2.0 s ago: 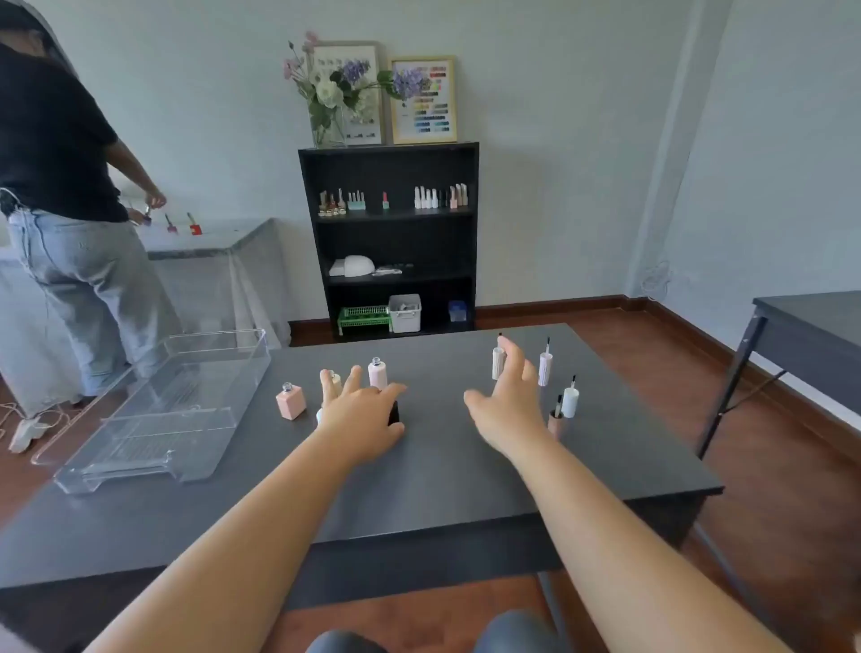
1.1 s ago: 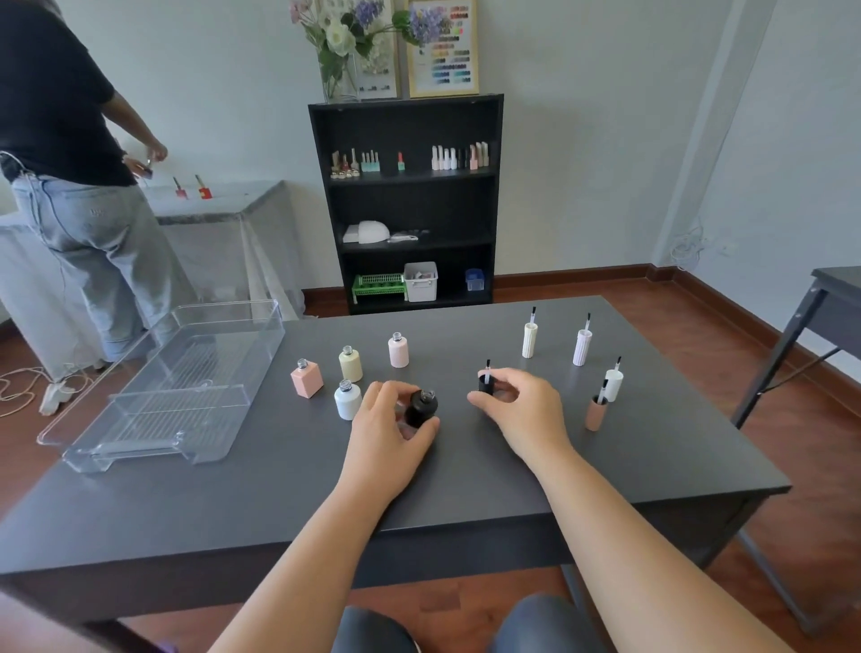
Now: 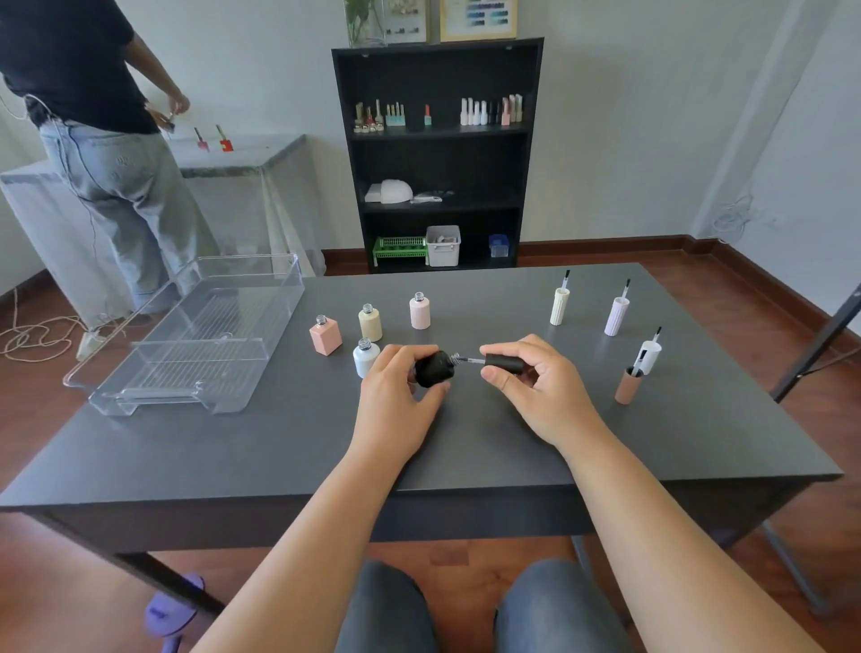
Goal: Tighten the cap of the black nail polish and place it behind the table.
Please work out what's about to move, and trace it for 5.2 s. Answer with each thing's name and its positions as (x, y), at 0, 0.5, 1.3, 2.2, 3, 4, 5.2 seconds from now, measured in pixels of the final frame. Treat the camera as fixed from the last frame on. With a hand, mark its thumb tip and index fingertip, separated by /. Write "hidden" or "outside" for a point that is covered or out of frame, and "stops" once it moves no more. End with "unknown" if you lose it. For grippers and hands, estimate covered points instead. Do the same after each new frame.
black nail polish bottle: (433, 369) (444, 374) (452, 381) (444, 379) (447, 379) (447, 379) (448, 317)
black brush cap: (504, 364) (488, 370) (492, 378) (484, 374) (484, 374) (478, 362) (451, 286)
left hand: (444, 385)/(442, 351) (450, 388)/(453, 354) (460, 391)/(463, 357) (452, 389)/(455, 358) (455, 391)/(458, 361) (464, 395)/(451, 369) (385, 371)/(372, 351)
right hand: (484, 369)/(479, 349) (491, 377)/(472, 355) (507, 342)/(486, 353) (488, 385)/(485, 371) (480, 377)/(478, 362) (471, 374)/(463, 354) (442, 291)/(442, 287)

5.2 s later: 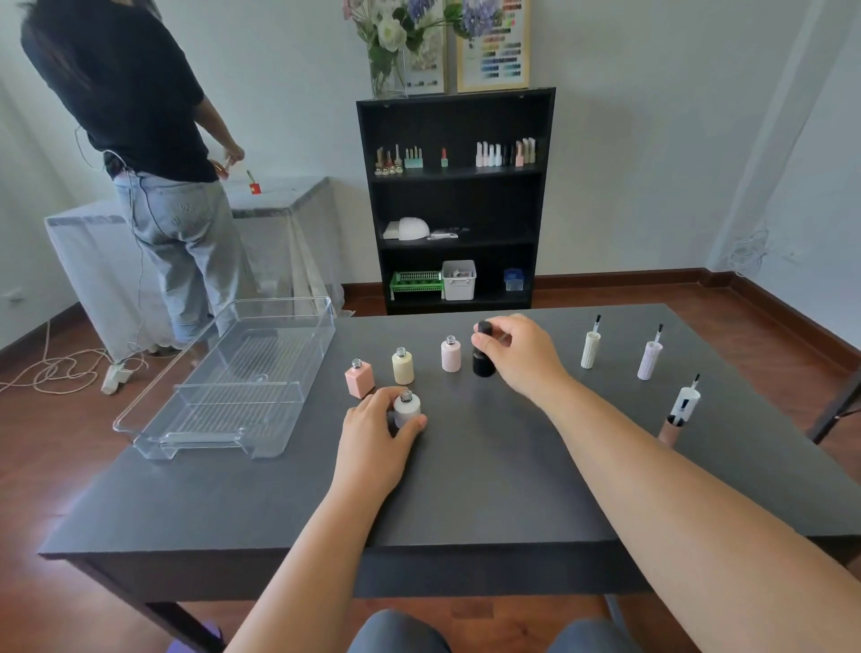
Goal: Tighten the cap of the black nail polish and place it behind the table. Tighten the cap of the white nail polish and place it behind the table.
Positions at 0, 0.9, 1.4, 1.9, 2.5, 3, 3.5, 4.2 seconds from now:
black nail polish bottle: (483, 362) (433, 333) stops
black brush cap: (484, 331) (432, 309) stops
white nail polish bottle: (406, 409) (411, 412) (487, 395) (516, 414) (476, 416) (458, 417) (460, 422) (467, 434)
white brush cap: (686, 403) (686, 403) (686, 403) (690, 395) (571, 369) (533, 407) (536, 409) (504, 425)
left hand: (420, 417)/(407, 396) (428, 423)/(417, 397) (502, 408)/(496, 374) (526, 428)/(517, 391) (486, 434)/(485, 397) (467, 435)/(463, 393) (469, 439)/(466, 397) (481, 453)/(478, 411)
right hand: (475, 336)/(475, 331) (459, 274)/(458, 257) (742, 355)/(744, 328) (669, 408)/(677, 397) (557, 376)/(554, 353) (520, 415)/(517, 397) (527, 418)/(520, 399) (511, 431)/(492, 414)

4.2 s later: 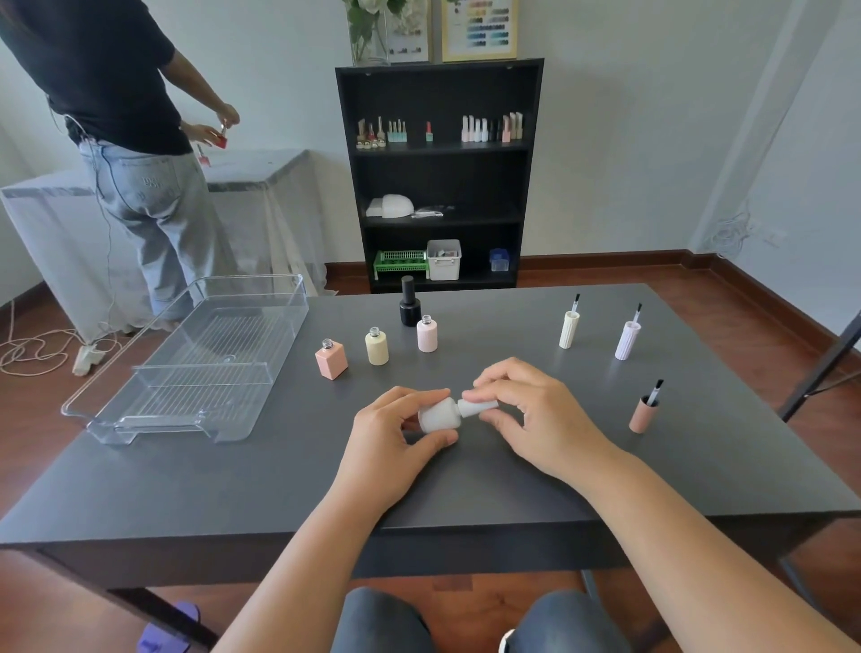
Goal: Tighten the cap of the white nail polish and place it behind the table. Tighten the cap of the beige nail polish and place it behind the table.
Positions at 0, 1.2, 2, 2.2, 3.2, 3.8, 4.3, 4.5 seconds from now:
white nail polish bottle: (439, 416) (442, 421) (442, 424) (445, 426) (441, 309) stops
white brush cap: (476, 407) (478, 417) (476, 408) (474, 403) (441, 281) stops
beige nail polish bottle: (377, 347) (377, 347) (377, 347) (377, 347) (377, 347) (394, 350) (427, 383) (419, 374)
beige brush cap: (569, 329) (569, 329) (569, 329) (569, 329) (569, 329) (565, 324) (562, 321) (544, 317)
left hand: (454, 434)/(451, 392) (453, 440)/(456, 401) (459, 445)/(452, 411) (462, 448)/(447, 418) (380, 348)/(374, 323) (410, 348)/(388, 334) (433, 380)/(429, 367) (427, 363)/(430, 348)
right hand: (485, 412)/(466, 395) (482, 414)/(470, 407) (473, 411)/(465, 397) (465, 410)/(459, 396) (442, 285)/(442, 279) (557, 298)/(564, 270) (559, 331)/(555, 343) (535, 325)/(531, 326)

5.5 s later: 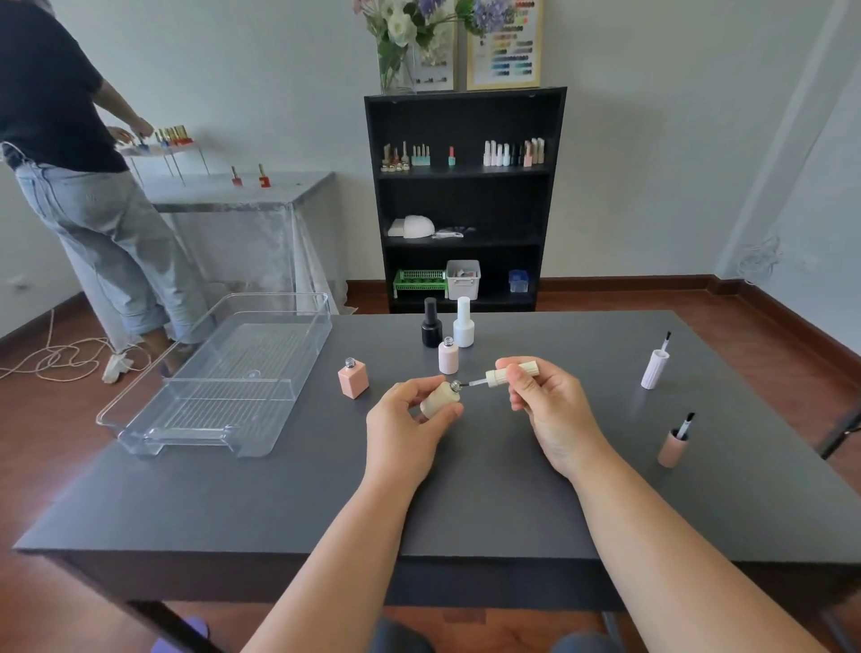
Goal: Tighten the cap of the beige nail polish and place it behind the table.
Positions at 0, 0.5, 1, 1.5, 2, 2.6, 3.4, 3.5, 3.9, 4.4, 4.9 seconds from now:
beige nail polish bottle: (439, 399) (444, 401) (456, 409) (463, 413) (455, 409) (454, 407) (454, 407) (456, 408) (456, 408) (458, 411) (467, 415)
beige brush cap: (511, 373) (506, 381) (500, 394) (508, 395) (498, 390) stops
left hand: (460, 404)/(448, 381) (465, 414)/(456, 382) (473, 418)/(471, 386) (480, 422)/(479, 390) (474, 418)/(472, 385) (472, 414)/(469, 384) (473, 415)/(468, 388) (475, 417)/(470, 390) (476, 418)/(467, 390) (478, 420)/(467, 396) (488, 426)/(472, 406)
right hand: (507, 367)/(496, 366) (496, 377)/(489, 375) (492, 404)/(483, 388) (495, 381)/(504, 374) (493, 392)/(492, 381) (497, 389)/(496, 370) (488, 399)/(487, 368) (488, 394)/(490, 379) (487, 392)/(487, 378) (491, 388)/(492, 379) (483, 383)/(483, 379)

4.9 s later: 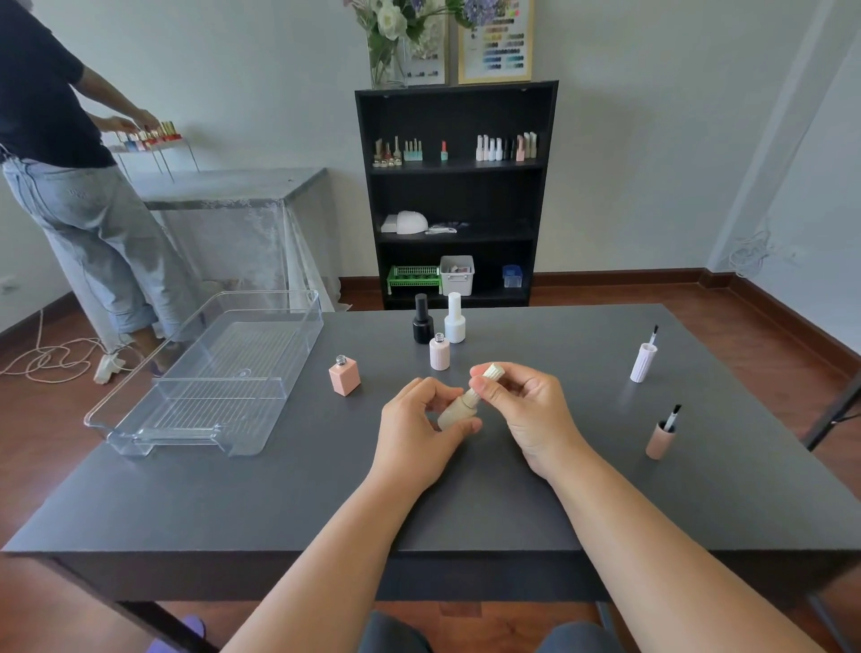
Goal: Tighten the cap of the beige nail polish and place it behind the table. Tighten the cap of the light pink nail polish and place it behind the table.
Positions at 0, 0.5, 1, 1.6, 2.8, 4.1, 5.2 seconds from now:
beige nail polish bottle: (457, 411) (495, 317) (483, 331) stops
beige brush cap: (486, 381) (509, 284) (486, 299) stops
light pink nail polish bottle: (440, 353) (440, 353) (448, 361) (465, 387) (473, 401) (475, 406) (477, 418)
light pink brush cap: (643, 362) (643, 362) (643, 362) (643, 362) (624, 288) (523, 392) (509, 402)
left hand: (478, 422)/(462, 402) (455, 361)/(431, 332) (460, 365)/(448, 343) (482, 391)/(476, 369) (484, 405)/(474, 392) (490, 417)/(487, 388) (470, 401)/(492, 404)
right hand: (473, 379)/(473, 375) (500, 278)/(500, 273) (477, 303)/(488, 285) (664, 342)/(656, 329) (621, 303)/(613, 284) (524, 400)/(510, 388) (523, 403)/(503, 394)

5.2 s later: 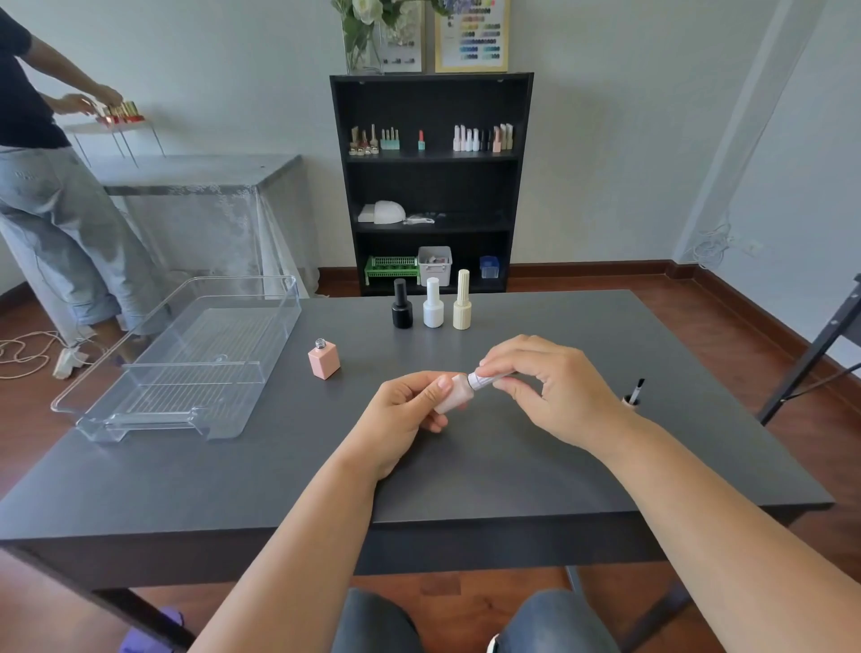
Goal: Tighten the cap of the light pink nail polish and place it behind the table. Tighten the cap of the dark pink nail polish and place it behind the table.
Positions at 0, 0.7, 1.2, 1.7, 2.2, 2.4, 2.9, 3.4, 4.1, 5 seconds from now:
light pink nail polish bottle: (455, 394) (453, 392) (452, 393) (455, 398) (460, 332) (450, 341) stops
light pink brush cap: (486, 378) (493, 370) (482, 363) (480, 365) (464, 299) (453, 308) stops
dark pink square nail polish bottle: (323, 361) (323, 361) (323, 361) (323, 361) (323, 361) (323, 361) (323, 361) (344, 365) (437, 377) (425, 379)
dark pink brush cap: (631, 401) (631, 401) (631, 401) (631, 401) (631, 401) (631, 401) (631, 401) (629, 422) (596, 386) (498, 382)
left hand: (449, 379)/(469, 382) (469, 406)/(466, 372) (468, 403)/(467, 372) (471, 408)/(464, 381) (451, 392)/(442, 357) (445, 395)/(449, 366) (330, 370)/(298, 336) (347, 372)/(319, 342) (437, 387)/(452, 364) (426, 389)/(433, 367)
right hand: (499, 380)/(480, 371) (477, 376)/(472, 352) (485, 365)/(484, 345) (465, 358)/(477, 352) (456, 299)/(458, 288) (442, 315)/(448, 307) (492, 380)/(481, 360) (626, 438)/(620, 427) (582, 389)/(580, 372) (485, 392)/(483, 369)

